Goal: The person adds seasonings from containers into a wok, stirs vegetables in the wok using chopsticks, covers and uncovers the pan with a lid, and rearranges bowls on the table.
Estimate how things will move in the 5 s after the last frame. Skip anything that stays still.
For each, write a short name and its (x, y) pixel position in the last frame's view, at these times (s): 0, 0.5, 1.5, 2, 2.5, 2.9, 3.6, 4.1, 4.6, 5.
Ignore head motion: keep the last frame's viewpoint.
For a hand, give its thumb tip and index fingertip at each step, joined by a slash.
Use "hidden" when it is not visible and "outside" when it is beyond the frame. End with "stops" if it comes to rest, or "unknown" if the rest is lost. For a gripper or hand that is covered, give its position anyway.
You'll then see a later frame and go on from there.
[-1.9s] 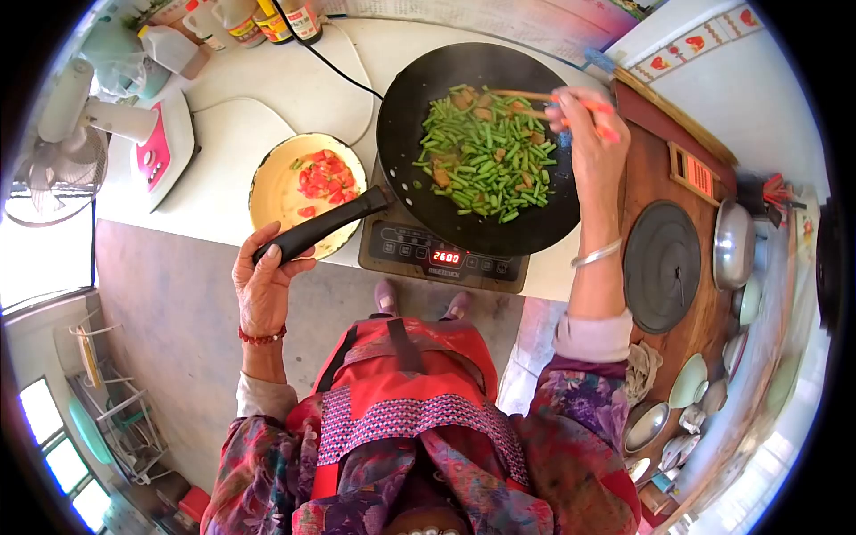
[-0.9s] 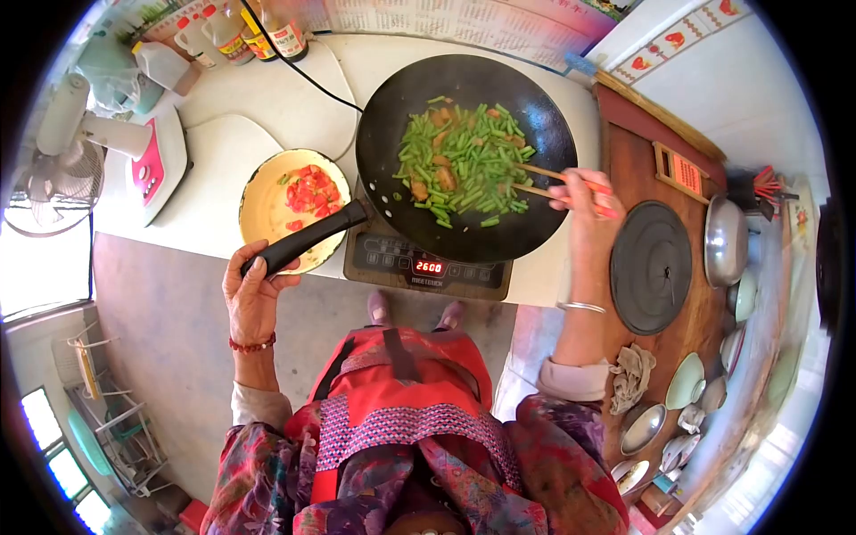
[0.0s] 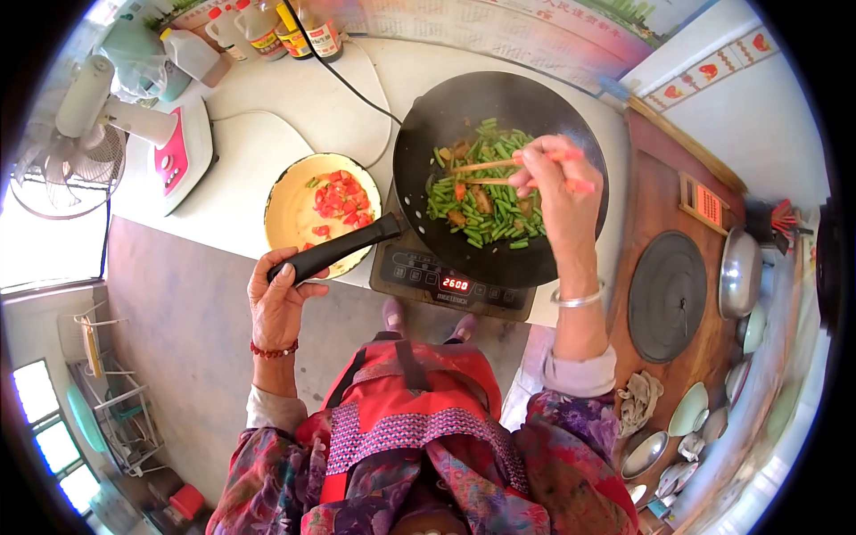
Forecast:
pair of wooden chopsticks with red ends: (515, 170) (509, 266) (624, 249) (594, 191) (549, 141) (559, 214) (574, 212) (581, 173) (575, 175) (583, 240)
right hand: (521, 155)/(517, 160) (511, 270)/(515, 263) (647, 246)/(641, 241) (618, 185)/(613, 183) (556, 127)/(553, 129) (580, 202)/(573, 203) (594, 200)/(588, 201) (605, 162)/(599, 162) (601, 166)/(595, 167) (608, 232)/(602, 230)

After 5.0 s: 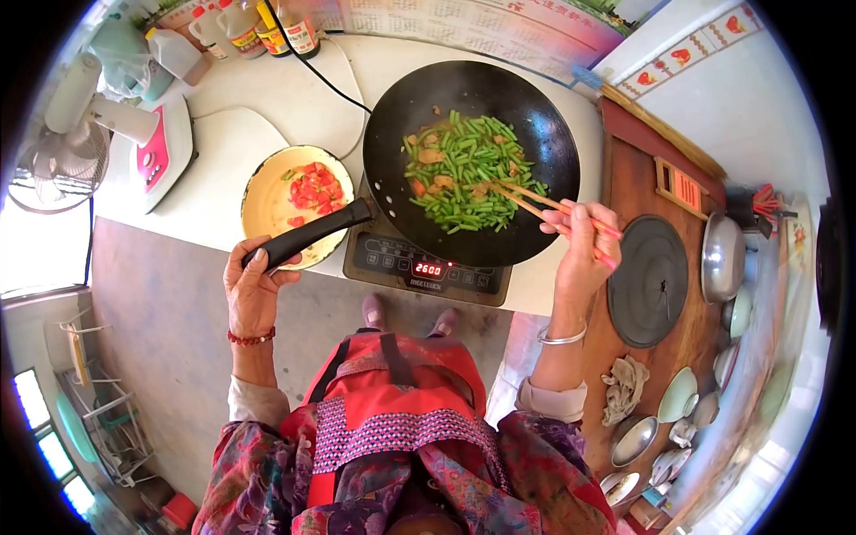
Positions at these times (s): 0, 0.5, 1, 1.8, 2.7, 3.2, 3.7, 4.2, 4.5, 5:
pair of wooden chopsticks with red ends: (551, 214) (549, 252) (554, 264) (576, 328) (564, 212) (515, 177) (546, 188) (580, 200) (524, 165) (538, 125)
left hand: (260, 253)/(267, 237) (261, 253)/(266, 236) (261, 253)/(265, 237) (246, 282)/(273, 273) (301, 306)/(316, 303) (298, 308)/(312, 304) (302, 313)/(315, 309) (304, 317)/(316, 313) (304, 314)/(315, 310) (299, 320)/(311, 317)
right hand: (576, 205)/(571, 203) (579, 241)/(570, 242) (588, 255)/(580, 256) (676, 298)/(664, 303) (590, 206)/(581, 205) (527, 167)/(522, 166) (566, 178)/(560, 178) (603, 187)/(593, 186) (555, 153)/(545, 153) (549, 113)/(544, 118)

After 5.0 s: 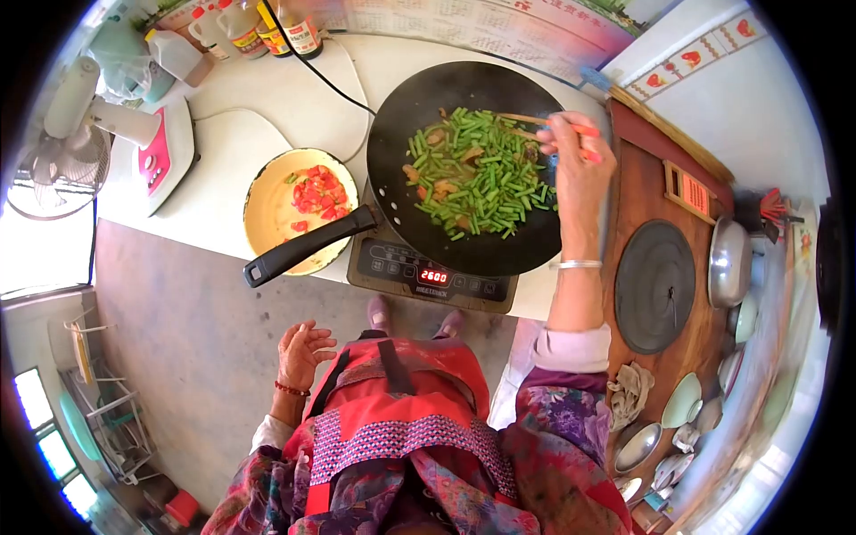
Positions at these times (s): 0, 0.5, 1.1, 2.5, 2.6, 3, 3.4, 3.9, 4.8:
pair of wooden chopsticks with red ends: (548, 131) (549, 200) (607, 243) (538, 281) stops
left hand: (304, 326)/(315, 323) (330, 332)/(341, 330) (371, 382)/(376, 375) (418, 366)/(424, 359) (468, 384)/(473, 372) (581, 454)/(601, 447) (593, 462)/(611, 448) unknown
right hand: (561, 119)/(555, 124) (565, 189)/(558, 192) (631, 236)/(623, 238) (563, 417)/(577, 410) (607, 454)/(615, 449) (648, 507)/(651, 505) (682, 473)/(682, 472) (683, 449)/(678, 448) (689, 472)/(694, 464)

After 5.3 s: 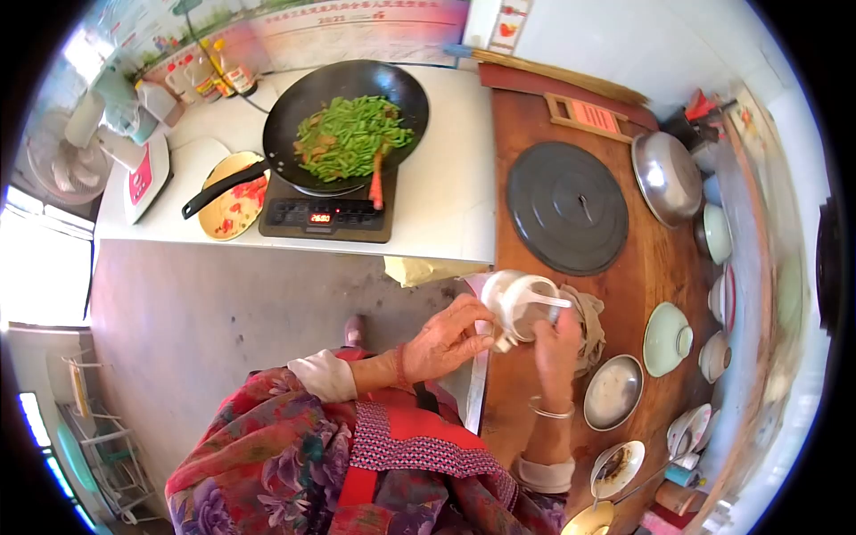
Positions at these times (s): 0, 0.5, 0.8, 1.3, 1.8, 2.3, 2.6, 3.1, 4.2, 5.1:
small white seasoning jar with handle: (519, 306) (391, 253) (395, 248) (414, 232) (408, 234) (390, 233) (371, 231) (359, 229) (288, 227) (292, 224)
small white plastic spoon: (544, 300) (427, 258) (416, 248) (427, 224) (417, 240) (417, 234) (393, 235) (378, 236) (357, 106) (376, 98)
left hand: (487, 338)/(489, 319) (365, 290)/(374, 283) (369, 279)/(383, 279) (385, 262)/(390, 272) (382, 267)/(381, 275) (363, 265)/(366, 276) (344, 266)/(350, 277) (333, 264)/(338, 273) (269, 265)/(281, 272) (274, 264)/(284, 273)
right hand: (542, 323)/(544, 301) (414, 252)/(436, 239) (426, 231)/(434, 230) (436, 223)/(442, 216) (424, 231)/(427, 233) (445, 211)/(444, 215) (412, 215)/(413, 216) (396, 219)/(398, 219) (373, 84)/(374, 89) (386, 72)/(387, 75)

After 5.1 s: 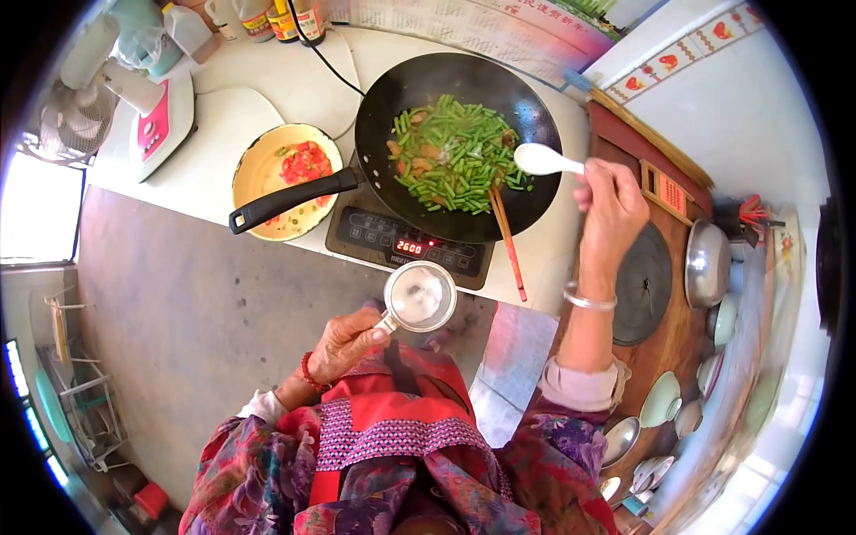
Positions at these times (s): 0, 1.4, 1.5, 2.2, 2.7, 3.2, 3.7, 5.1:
pair of wooden chopsticks with red ends: (508, 243) (508, 243) (508, 243) (508, 243) (508, 243) (508, 243) (508, 243) (516, 140)
small white seasoning jar with handle: (420, 296) (645, 478) (652, 477) (629, 516) (614, 504) (619, 503) (627, 500) (627, 500)
small white plastic spoon: (547, 160) (655, 502) (659, 497) (638, 523) hidden hidden hidden hidden
left hand: (382, 332)/(387, 337) (594, 463)/(598, 441) (588, 452)/(590, 434) (558, 429)/(554, 418) (537, 420)/(530, 412) (495, 398)/(488, 388) (387, 330)/(394, 323) (233, 223)/(242, 201)
right hand: (598, 165)/(592, 164) (641, 503)/(646, 506) (648, 495)/(650, 498) (632, 523)/(631, 526) (610, 511)/(616, 512) (670, 484)/(671, 479) (530, 308)/(554, 271) (524, 130)/(520, 131)

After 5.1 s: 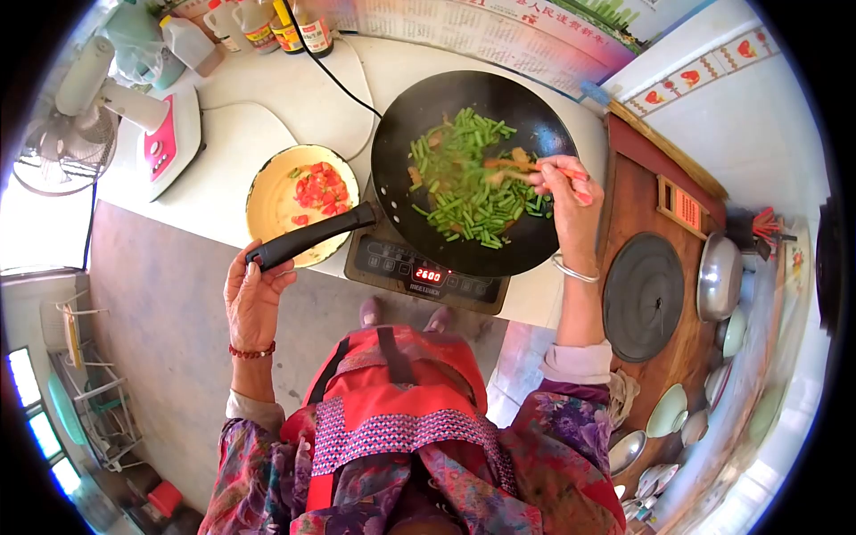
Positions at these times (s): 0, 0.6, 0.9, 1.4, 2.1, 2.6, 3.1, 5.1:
pair of wooden chopsticks with red ends: (538, 174) (585, 213) (523, 173) (536, 116) (563, 186) (564, 241) (571, 200) (514, 261)
left hand: (252, 264)/(259, 241) (253, 279)/(266, 260) (286, 305)/(301, 292) (290, 320)/(302, 309) (301, 317)/(312, 307) (300, 318)/(312, 308) (306, 317)/(316, 309) (307, 315)/(318, 307)
right hand: (547, 166)/(542, 166) (612, 203)/(606, 200) (547, 163)/(539, 164) (551, 101)/(546, 104) (581, 177)/(575, 176) (578, 230)/(572, 227) (590, 188)/(583, 189) (526, 253)/(525, 250)

